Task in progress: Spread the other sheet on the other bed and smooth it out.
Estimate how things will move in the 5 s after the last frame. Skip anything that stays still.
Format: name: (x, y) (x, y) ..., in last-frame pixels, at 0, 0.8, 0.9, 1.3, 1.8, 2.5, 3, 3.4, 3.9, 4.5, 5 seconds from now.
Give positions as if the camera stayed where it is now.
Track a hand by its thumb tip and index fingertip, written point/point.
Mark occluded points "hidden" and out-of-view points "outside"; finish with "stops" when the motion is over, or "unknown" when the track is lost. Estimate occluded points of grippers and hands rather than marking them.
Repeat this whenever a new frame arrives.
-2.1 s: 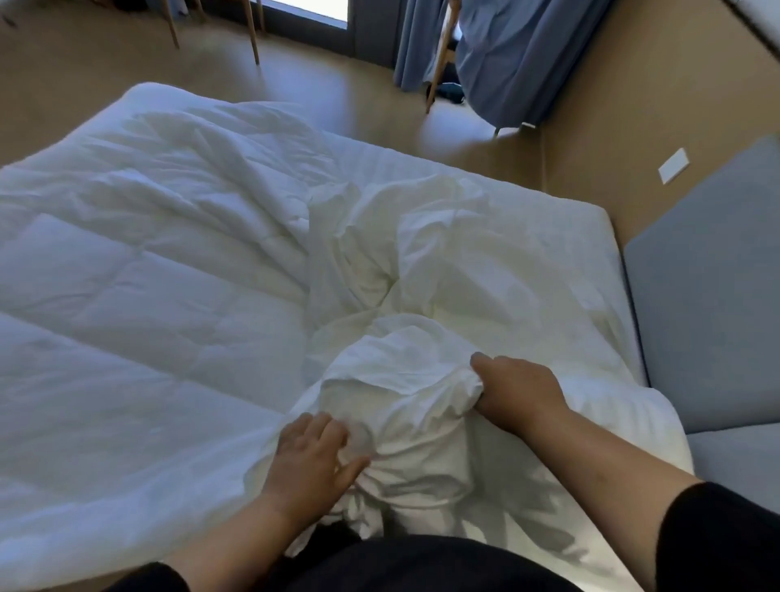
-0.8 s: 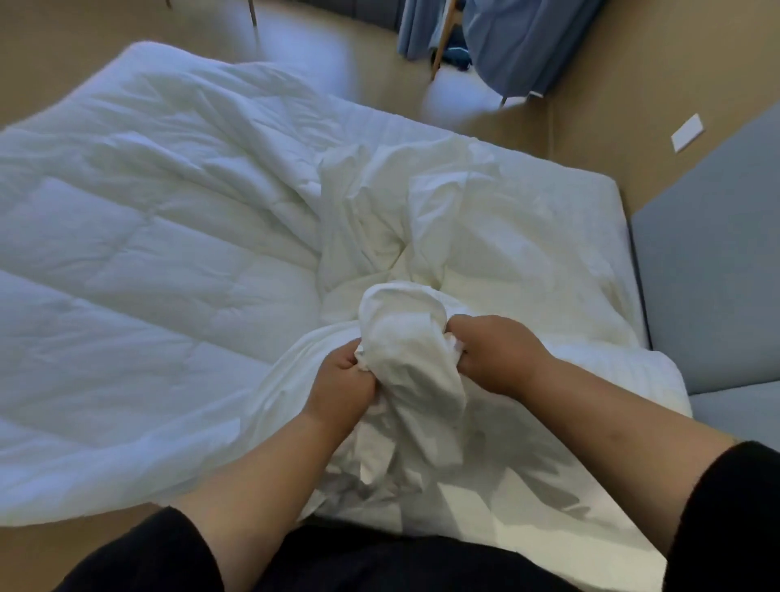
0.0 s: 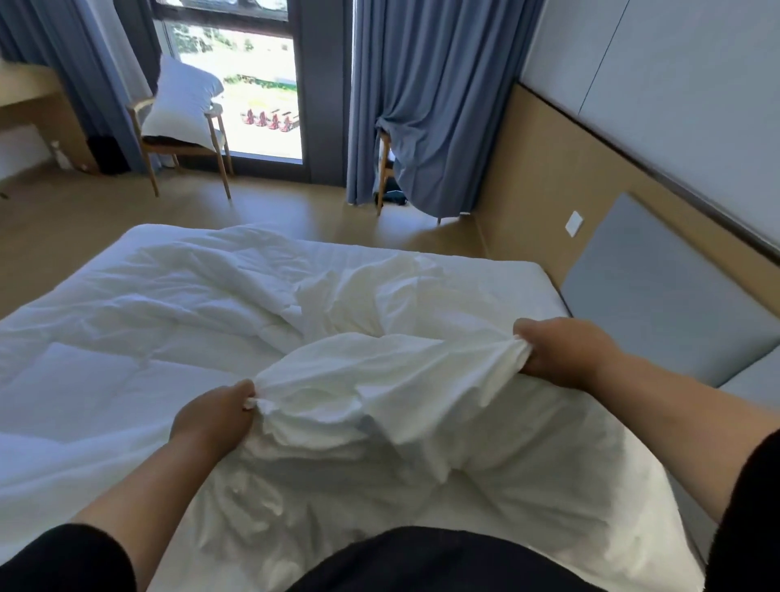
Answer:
white sheet (duvet cover): (414, 391) (416, 379) (413, 379) (428, 359) (478, 378) (505, 399) (470, 377) (429, 387) (392, 394) (378, 391) (398, 375)
left hand: (245, 401)/(247, 404) (244, 425)/(251, 412) (273, 464)/(280, 413) (422, 383)/(420, 372) (395, 375)/(392, 376) (470, 445)/(472, 441) (431, 484)/(424, 449) (308, 570)/(305, 531) (264, 552)/(280, 523) (327, 450)/(324, 424) (311, 434)/(311, 430)
right hand: (510, 354)/(524, 340) (532, 347)/(530, 337) (521, 350)/(515, 341) (455, 391)/(453, 366) (547, 481)/(540, 453) (671, 583)/(632, 524) (479, 446)/(467, 434) (450, 475)/(408, 428) (443, 467)/(424, 450) (478, 400)/(467, 384) (317, 446)/(301, 391)

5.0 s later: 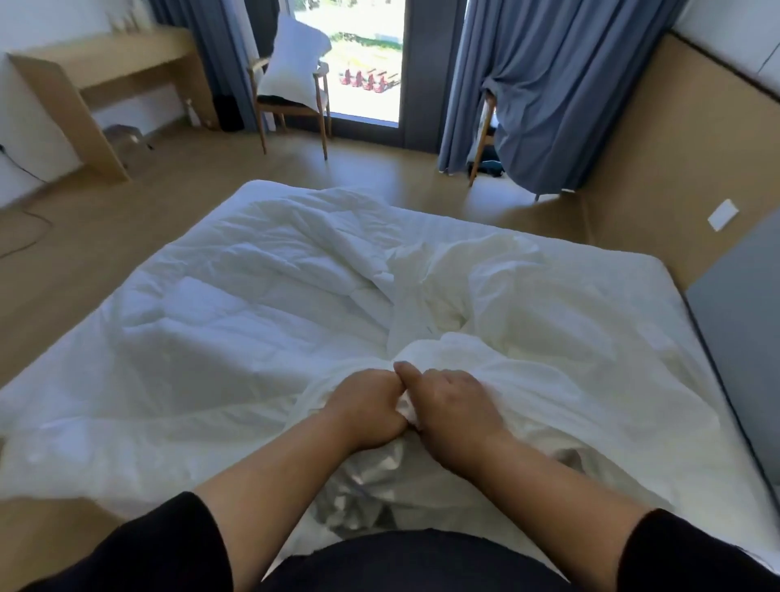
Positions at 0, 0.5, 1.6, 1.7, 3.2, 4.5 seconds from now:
white sheet (duvet cover): (506, 366) (442, 351) (417, 326) (421, 334) (385, 364) hidden
white quilted duvet: (232, 323) (216, 338) (259, 247) (255, 249) (358, 234) (358, 234)
left hand: (411, 408)/(409, 404) (347, 438)/(313, 423) (225, 343)/(200, 335) (248, 350)/(227, 340) (167, 427)/(169, 412) outside
right hand: (413, 419)/(404, 364) (418, 367)/(429, 354) (530, 324)/(524, 305) (516, 333)/(512, 316) (311, 426)/(326, 384) outside

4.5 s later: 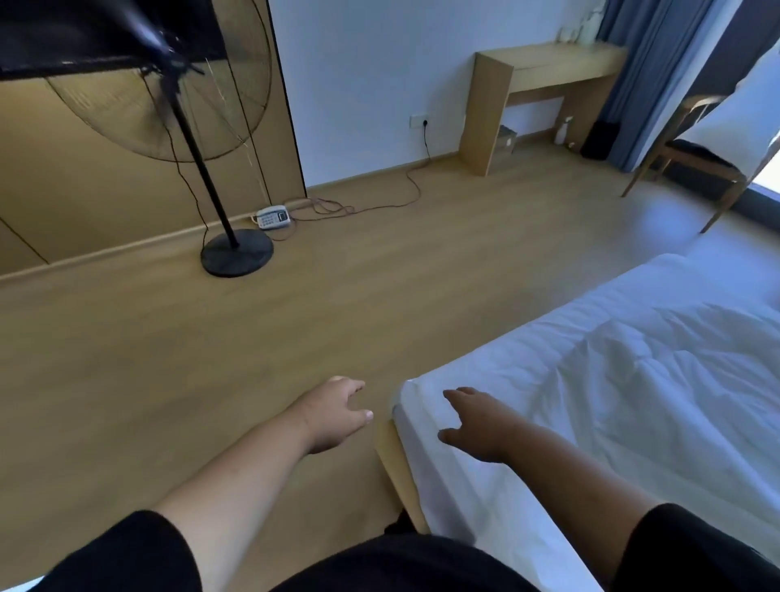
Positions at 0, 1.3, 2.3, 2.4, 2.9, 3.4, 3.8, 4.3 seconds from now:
left hand: (371, 409)/(361, 379) (404, 155)/(410, 152) (515, 104)/(517, 104) (532, 100)/(535, 101) (639, 114)/(643, 118) (733, 119)/(733, 123) outside outside
right hand: (438, 430)/(446, 395) (463, 183)/(484, 177) (582, 131)/(599, 131) (596, 125)/(614, 127) (696, 142)/(715, 149) outside outside outside

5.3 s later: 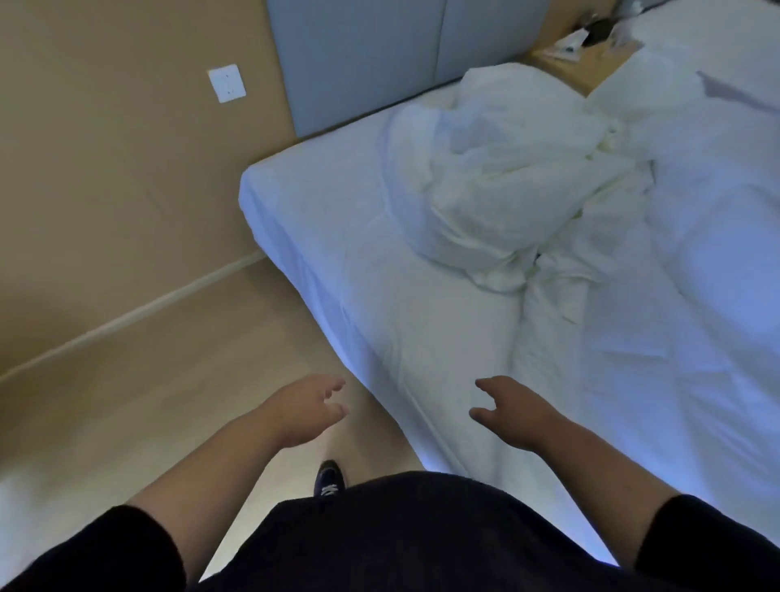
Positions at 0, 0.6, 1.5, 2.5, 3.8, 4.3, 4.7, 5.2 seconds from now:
white sheet (duvet cover): (512, 171) (512, 171) (498, 202) (543, 213) (555, 246) (517, 239) (515, 206) (481, 210)
left hand: (345, 406)/(343, 379) (415, 310)/(419, 300) (469, 281)/(466, 285) (494, 265)/(529, 236) (466, 197)/(475, 204) (475, 204)/(484, 214) (542, 221)/(520, 216) (422, 231)/(435, 219)
right hand: (471, 407)/(478, 376) (499, 337)/(515, 330) (569, 288)/(570, 285) (555, 419)/(560, 413) outside (667, 573)/outside (486, 253)/(542, 239) (509, 263)/(506, 262)

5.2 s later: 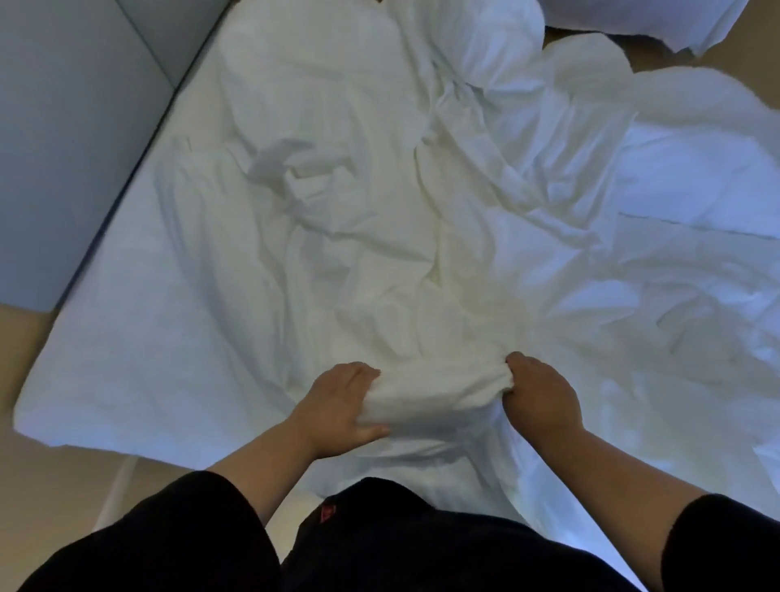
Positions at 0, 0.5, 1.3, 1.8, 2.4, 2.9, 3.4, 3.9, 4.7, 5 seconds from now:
white sheet (duvet cover): (390, 269) (395, 264) (406, 248) (403, 218) (369, 246) (359, 233) (302, 265) (372, 272) (429, 276) (432, 264)
left hand: (387, 428)/(376, 373) (375, 401)/(353, 344) (360, 341)/(370, 318) (490, 356)/(494, 332) (371, 381)/(358, 320) (174, 255)/(180, 221) (19, 330)/(14, 297) (332, 325)/(311, 326) (357, 330)/(313, 285) (346, 310)/(322, 259)
right hand: (521, 392)/(513, 387) (618, 395)/(612, 404) (654, 451)/(644, 466) (471, 396)/(479, 295) (504, 369)/(503, 348) (533, 317)/(526, 298) (348, 397)/(331, 403) (452, 378)/(444, 329) (592, 412)/(607, 428) (593, 412)/(594, 397)

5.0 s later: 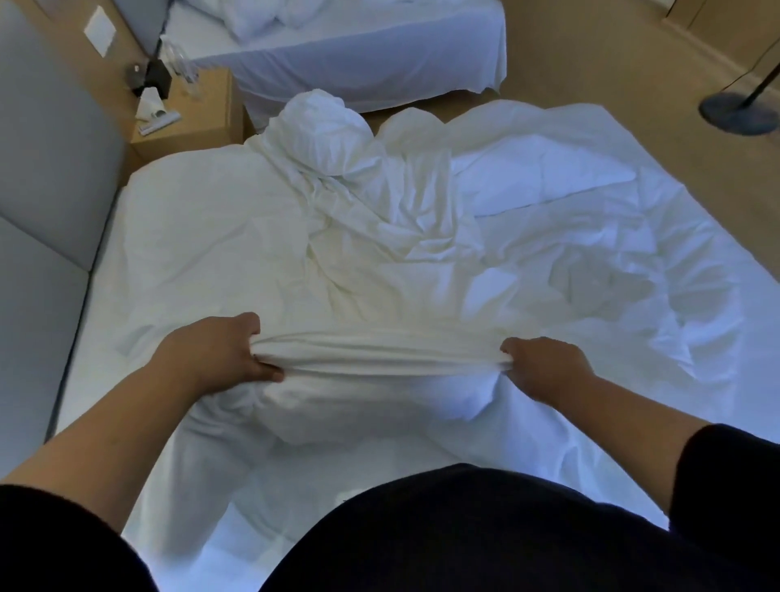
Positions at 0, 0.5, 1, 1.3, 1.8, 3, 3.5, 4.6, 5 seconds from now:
white sheet (duvet cover): (335, 311) (361, 303) (434, 293) (460, 311) (472, 325) (436, 292) (470, 308) (771, 219) (706, 257)
left hand: (281, 373)/(248, 344) (378, 386)/(360, 349) (504, 406)/(519, 347) (498, 390)/(505, 381) (493, 397)/(473, 379) (412, 307)/(412, 297) (482, 396)/(509, 361) (628, 282)/(604, 259) outside
right hand: (507, 364)/(505, 353) (606, 405)/(604, 417) (569, 453)/(572, 447) (595, 453)/(598, 449) (577, 465)/(589, 419) (636, 454)/(636, 435) (647, 474)/(710, 448) outside outside

